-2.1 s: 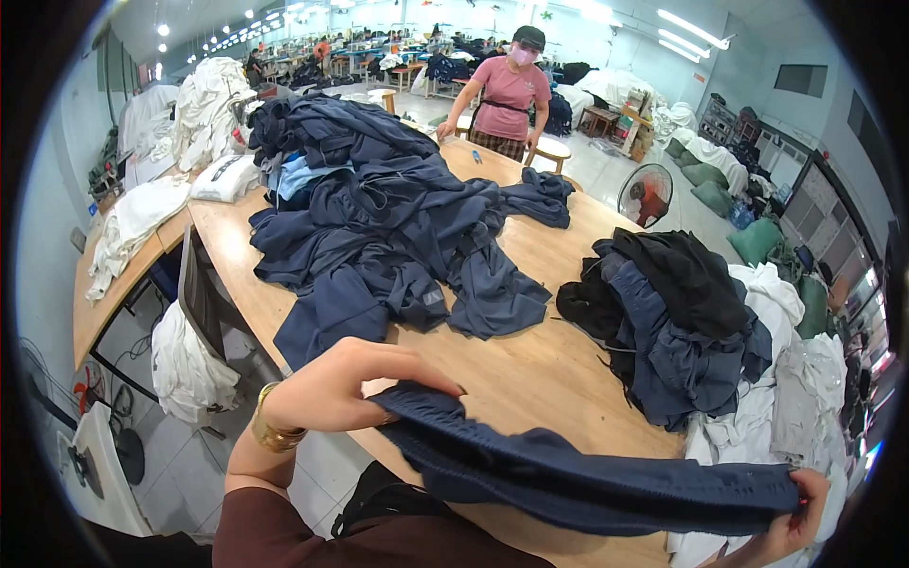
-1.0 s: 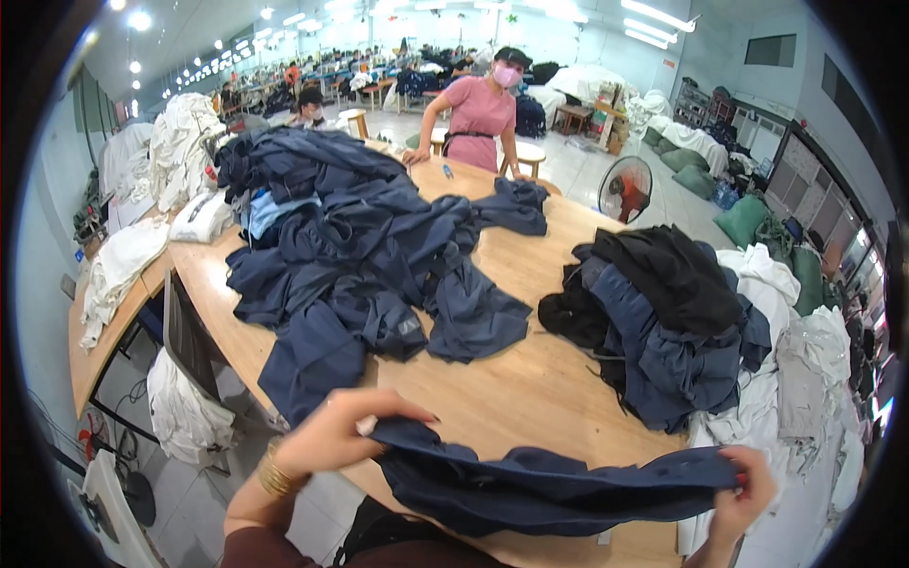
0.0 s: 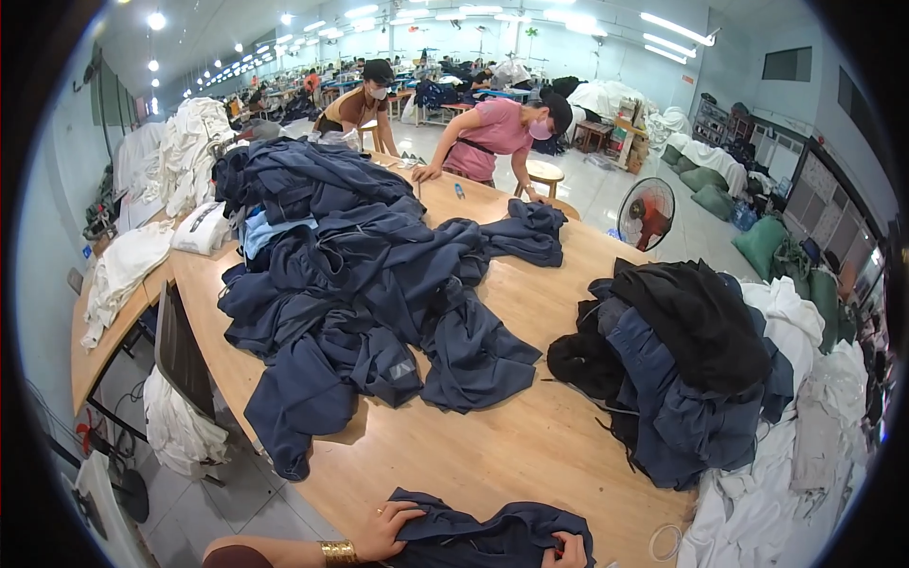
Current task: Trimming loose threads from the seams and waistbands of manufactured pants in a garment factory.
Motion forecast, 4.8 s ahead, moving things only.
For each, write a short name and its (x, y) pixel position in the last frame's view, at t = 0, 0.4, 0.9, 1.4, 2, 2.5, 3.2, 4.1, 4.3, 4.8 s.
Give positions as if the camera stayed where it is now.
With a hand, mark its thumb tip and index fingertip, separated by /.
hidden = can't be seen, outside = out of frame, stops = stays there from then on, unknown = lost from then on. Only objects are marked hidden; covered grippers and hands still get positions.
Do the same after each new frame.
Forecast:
navy drawstring shorts: (490, 537) (488, 537) (487, 536) (486, 536) (486, 536) (486, 538) (484, 538) (473, 448) (464, 455) (454, 478)
red thread snips: (558, 551) (557, 552) (557, 551) (558, 549) (558, 549) (559, 547) (561, 525) (557, 538) (532, 558) (561, 512)
left hand: (404, 539)/(423, 512) (403, 540)/(423, 513) (403, 540)/(423, 513) (403, 539)/(423, 513) (402, 539)/(423, 513) (407, 539)/(425, 511) (408, 528)/(426, 507) (367, 494)/(375, 457) (368, 506)/(369, 466) (377, 472)/(383, 478)
right hand: (552, 546)/(556, 534) (551, 547)/(556, 534) (551, 547)/(556, 533) (551, 546)/(557, 533) (553, 546)/(558, 533) (554, 545)/(558, 532) (558, 523)/(559, 514) (545, 544)/(560, 517) (522, 556)/(536, 530) (539, 498)/(540, 501)

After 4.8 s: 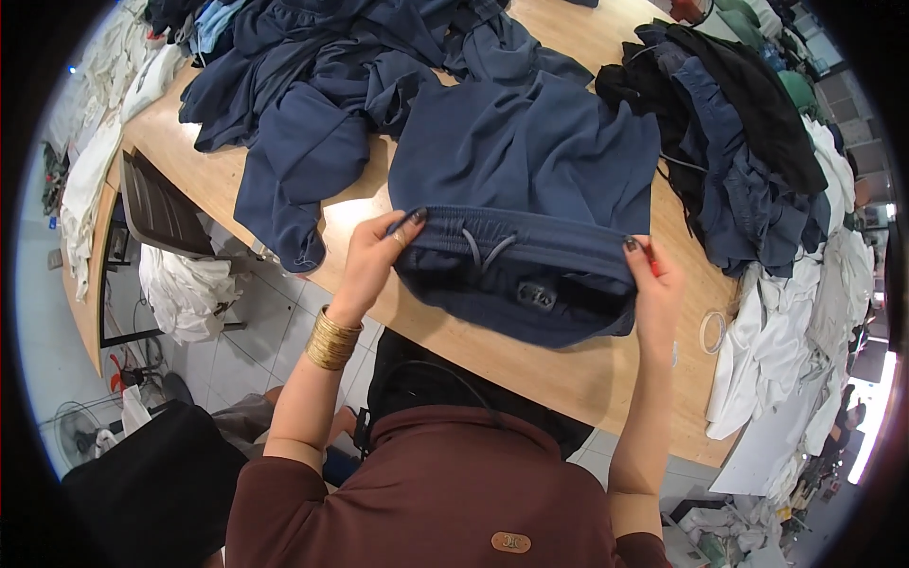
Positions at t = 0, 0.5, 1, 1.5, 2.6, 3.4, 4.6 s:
navy drawstring shorts: (523, 213) (527, 226) (527, 219) (537, 217) (524, 214) (524, 220) (541, 235)
red thread snips: (653, 264) (685, 268) (563, 261) (487, 268) (545, 255) (523, 262) (579, 349)
left hand: (417, 220)/(425, 229) (411, 214)/(430, 221) (451, 226)/(459, 235) (445, 234)/(449, 220) (493, 244)/(488, 241) (485, 228)/(485, 235) (508, 274)/(523, 256)
right hand: (628, 241)/(626, 246) (664, 254)/(654, 258) (545, 251)/(552, 235) (493, 266)/(494, 257) (530, 259)/(546, 244) (512, 260)/(528, 258) (571, 347)/(592, 314)

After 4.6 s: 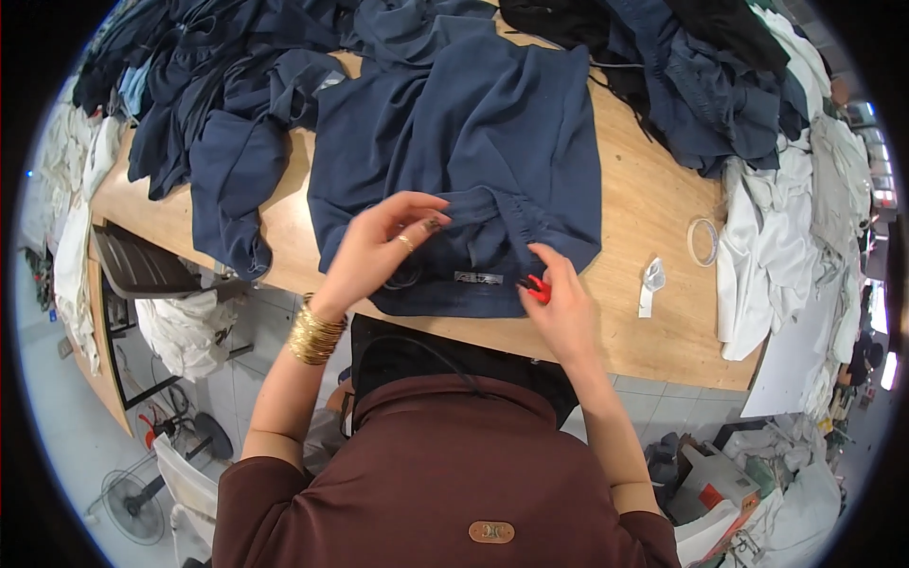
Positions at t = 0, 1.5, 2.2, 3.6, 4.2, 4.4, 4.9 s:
navy drawstring shorts: (457, 177) (442, 171) (442, 171) (459, 198) (472, 186) (469, 182) (457, 181)
red thread snips: (537, 288) (570, 322) (569, 330) (547, 249) (545, 259) (532, 257) (576, 233)
left hand: (428, 226)/(442, 203) (423, 243)/(468, 244) (418, 249)/(464, 243) (475, 241)/(485, 238) (494, 236)/(509, 244) (490, 232)/(509, 239) (480, 220)/(495, 224)
right hand: (530, 288)/(540, 247) (548, 270)/(560, 271) (545, 276)/(556, 277) (517, 235)/(521, 213) (522, 243)/(522, 224) (526, 236)/(522, 225) (539, 213)/(545, 195)

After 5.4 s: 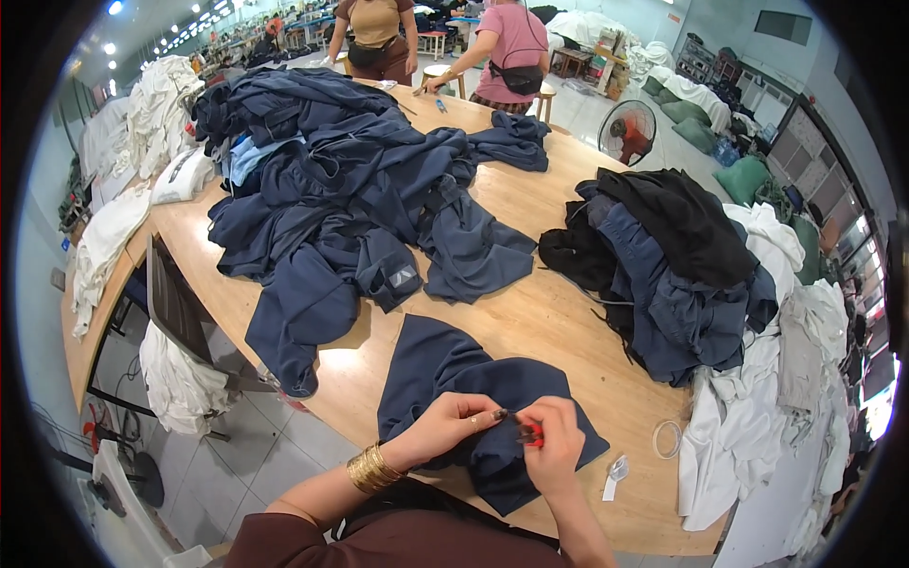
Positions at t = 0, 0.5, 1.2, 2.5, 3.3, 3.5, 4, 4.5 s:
navy drawstring shorts: (486, 390) (490, 389) (486, 395) (504, 430) (429, 459) (492, 391) (509, 329) (448, 338)
red thread snips: (527, 432) (556, 419) (541, 435) (661, 427) hidden hidden hidden (569, 383)
left hand: (496, 416)/(503, 424) (494, 399)/(496, 406) (491, 404)/(493, 414) (484, 438)/(480, 420) (238, 528)/(257, 505) (404, 302)/(392, 274) (422, 297)/(406, 283) (415, 403)/(401, 380)
right hand: (528, 423)/(527, 413) (540, 421)/(558, 409) (525, 434)/(541, 426) (625, 432)/(634, 424) (825, 371)/(810, 376) (682, 340)/(708, 319) (696, 333)/(703, 324) (561, 387)/(564, 371)

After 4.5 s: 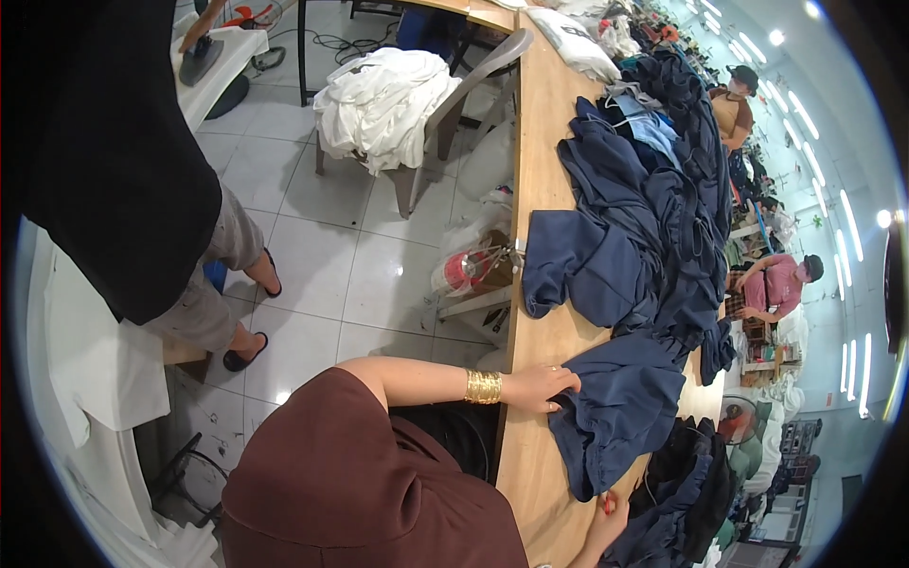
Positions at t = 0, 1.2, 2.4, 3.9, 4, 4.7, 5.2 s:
navy drawstring shorts: (618, 409) (656, 437) (654, 440) (799, 520) (753, 507) (708, 540) (708, 540)
navy drawstring shorts: (639, 277) (639, 277) (639, 277) (639, 277) (639, 277) (636, 312) (662, 445)
red thread snips: (608, 503) (653, 518) (650, 528) hidden hidden (592, 528) (605, 519)
left hand: (557, 408)/(575, 390) (619, 356)/(606, 362) (629, 371)/(613, 376) (550, 359)/(557, 355) (551, 361)/(558, 358) (618, 342)/(623, 329) (618, 521)/(626, 519)
right hand: (603, 499)/(614, 495) (647, 503)/(643, 504) (643, 512)/(639, 514) outside/(755, 567) (708, 567)/(714, 563) (588, 533)/(598, 524) (606, 506)/(620, 497)

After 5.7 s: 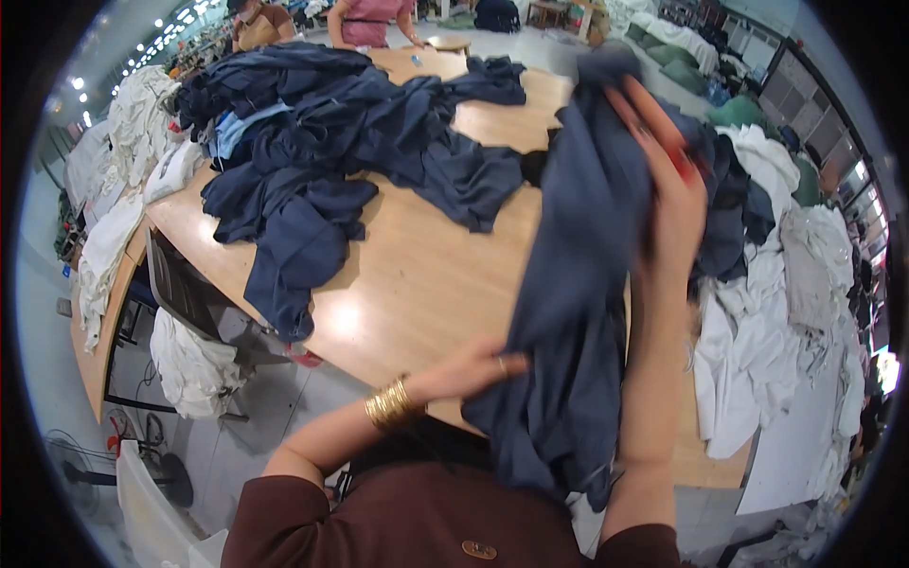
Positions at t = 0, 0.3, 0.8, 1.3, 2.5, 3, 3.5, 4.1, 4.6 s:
navy drawstring shorts: (575, 284) (487, 297) (479, 293) (487, 311) (495, 317) (484, 328) (498, 244) (485, 314) (480, 331)
red thread snips: (683, 163) (600, 289) (519, 331) (551, 329) (704, 285) (680, 279) (668, 306) (653, 337) (522, 337)
left hand: (525, 358)/(534, 347) (391, 299)/(387, 272) (450, 323)/(468, 295) (423, 292)/(446, 263) (350, 251)/(362, 247) (370, 264)/(380, 267) (375, 267)/(381, 257) (403, 295)/(413, 306) (427, 335)/(431, 311)
right hand: (636, 142)/(632, 115) (580, 288)/(580, 269) (516, 335)/(523, 319) (541, 333)/(546, 319) (682, 299)/(680, 284) (659, 293)/(657, 279) (646, 293)/(640, 278) (621, 336)/(619, 336) (513, 345)/(519, 323)

